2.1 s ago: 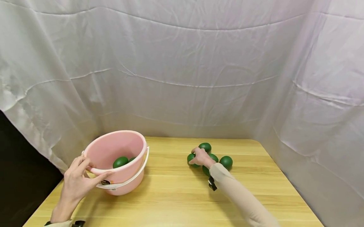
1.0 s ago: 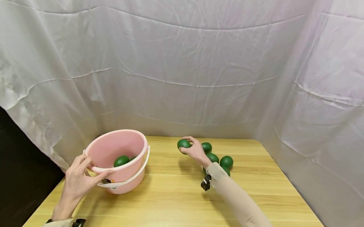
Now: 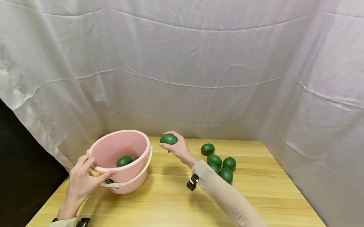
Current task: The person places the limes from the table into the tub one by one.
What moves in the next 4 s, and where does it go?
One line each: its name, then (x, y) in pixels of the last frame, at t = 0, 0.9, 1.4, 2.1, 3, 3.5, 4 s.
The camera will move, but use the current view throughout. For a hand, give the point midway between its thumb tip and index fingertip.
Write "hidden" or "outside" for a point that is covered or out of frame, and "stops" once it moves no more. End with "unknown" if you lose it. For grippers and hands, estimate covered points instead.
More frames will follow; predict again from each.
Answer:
green lime: (168, 140) (151, 135) (144, 137) (136, 138) hidden hidden hidden
right hand: (163, 139) (147, 133) (139, 136) (132, 137) (139, 137) (149, 138) (170, 137)

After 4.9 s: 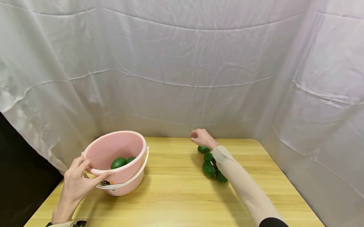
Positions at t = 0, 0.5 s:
right hand: (190, 137) (203, 142)

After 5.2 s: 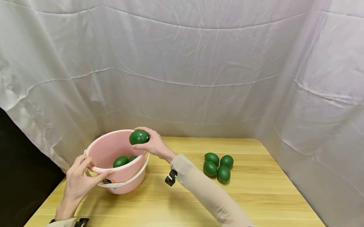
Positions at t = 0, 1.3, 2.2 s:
right hand: (135, 138) (139, 138) (164, 142)

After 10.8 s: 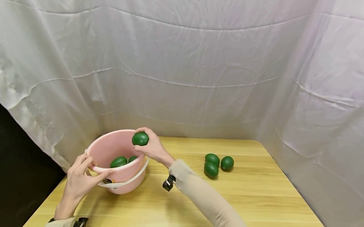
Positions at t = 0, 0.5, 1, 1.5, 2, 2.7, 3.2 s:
green lime: (140, 139) (133, 144) (133, 144) (135, 157) stops
right hand: (135, 140) (127, 144) (127, 143) (132, 142) (148, 142) (171, 146) (192, 149)

